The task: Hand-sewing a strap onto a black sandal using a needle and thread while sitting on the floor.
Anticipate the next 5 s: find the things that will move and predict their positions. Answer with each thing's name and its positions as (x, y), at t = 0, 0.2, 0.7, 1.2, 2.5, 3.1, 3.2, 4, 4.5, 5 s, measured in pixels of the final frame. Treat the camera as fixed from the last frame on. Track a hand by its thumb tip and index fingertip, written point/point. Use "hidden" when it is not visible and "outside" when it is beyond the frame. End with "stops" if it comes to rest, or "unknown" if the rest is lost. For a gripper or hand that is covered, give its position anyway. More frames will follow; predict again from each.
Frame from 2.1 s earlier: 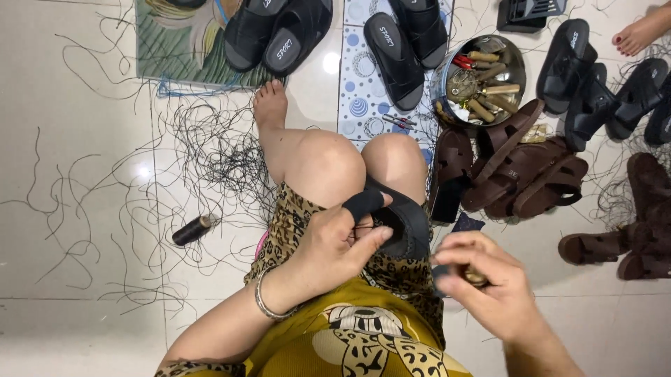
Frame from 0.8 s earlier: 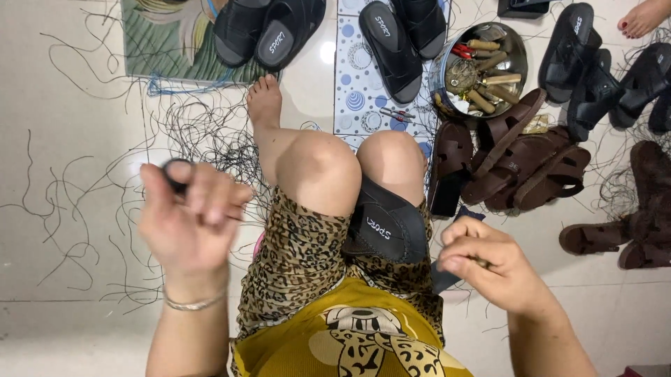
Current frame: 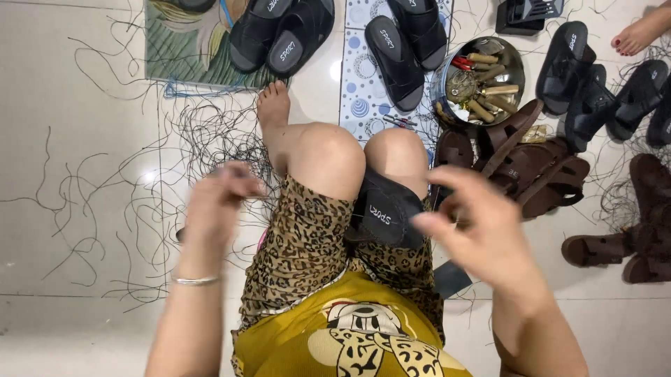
black slide sandal: (388, 209) (389, 202) (392, 179) (391, 176) (386, 177) (388, 175) (388, 173) (387, 173) (391, 176) (384, 179)
wooden-handled sewing awl: (461, 218) (461, 230) (460, 253) (455, 246) (435, 234) (501, 256) (510, 263) (466, 263) (465, 271) (421, 276)
black sewing thread: hidden hidden hidden hidden (402, 222) (443, 234) (444, 242) (446, 222) (446, 235) (403, 268)
left hand: (240, 184)/(248, 190) (199, 183)/(184, 191) (353, 240)/(329, 252) (402, 253)/(391, 188) (394, 257)/(378, 260) (392, 224)/(395, 211) (394, 223)/(405, 186) (426, 236)/(406, 237) (395, 219)/(399, 203) (389, 295)/(413, 260)
right hand: (419, 217)/(426, 184) (408, 234)/(411, 188) (427, 245)/(459, 199) (453, 256)/(434, 230) (436, 240)/(436, 222) (529, 275)/(492, 240) (505, 273)/(491, 239) (478, 241)/(461, 236) (480, 252)/(466, 252) (414, 257)/(405, 241)

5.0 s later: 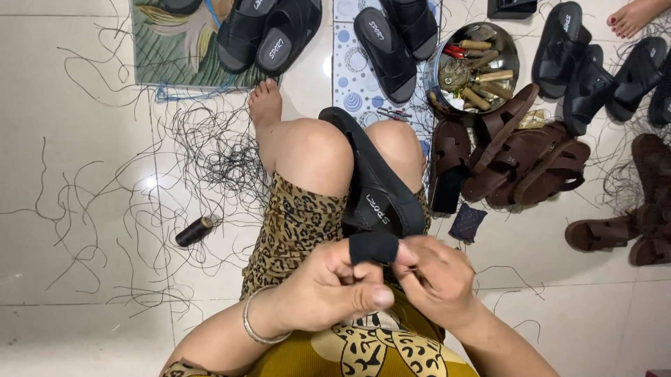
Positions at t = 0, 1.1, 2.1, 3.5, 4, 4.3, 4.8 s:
wooden-handled sewing awl: (417, 274) (452, 245) (456, 233) (472, 244) (413, 261) (430, 257) (460, 250)
black sewing thread: (396, 266) (424, 225) hidden (433, 230) (391, 252) (401, 245) (418, 233)
left hand: (382, 293)/(404, 257) (245, 151)/(270, 159) (400, 248)/(363, 239) (389, 227)/(396, 195) (391, 256)/(402, 228) (345, 255)/(305, 268) (218, 167)/(254, 186)
right hand: (410, 255)/(399, 240) (464, 206)/(452, 232) (461, 253)/(425, 225) (461, 246)/(449, 241) (407, 252)/(400, 235) (621, 163)/(620, 161) (442, 252)/(430, 258)

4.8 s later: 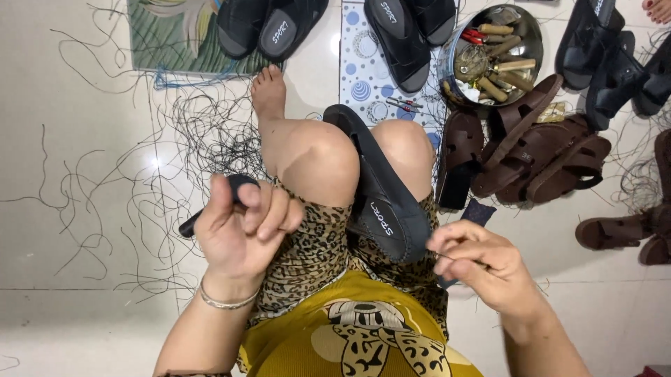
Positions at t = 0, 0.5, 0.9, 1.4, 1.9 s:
black slide sandal: (382, 188) (380, 177) (389, 171) (418, 140) (445, 132)
wooden-handled sewing awl: (472, 264) (480, 239) (485, 223) (491, 206) hidden
left hand: (215, 178)/(253, 201) (403, 269)/(393, 258) (192, 202)/(195, 201) (377, 274)/(372, 239) (361, 269)/(331, 283)
right hand: (452, 265)/(439, 270) (442, 286)/(430, 292) (405, 205)/(407, 162) (465, 201)/(469, 170) (498, 192)/(486, 163)

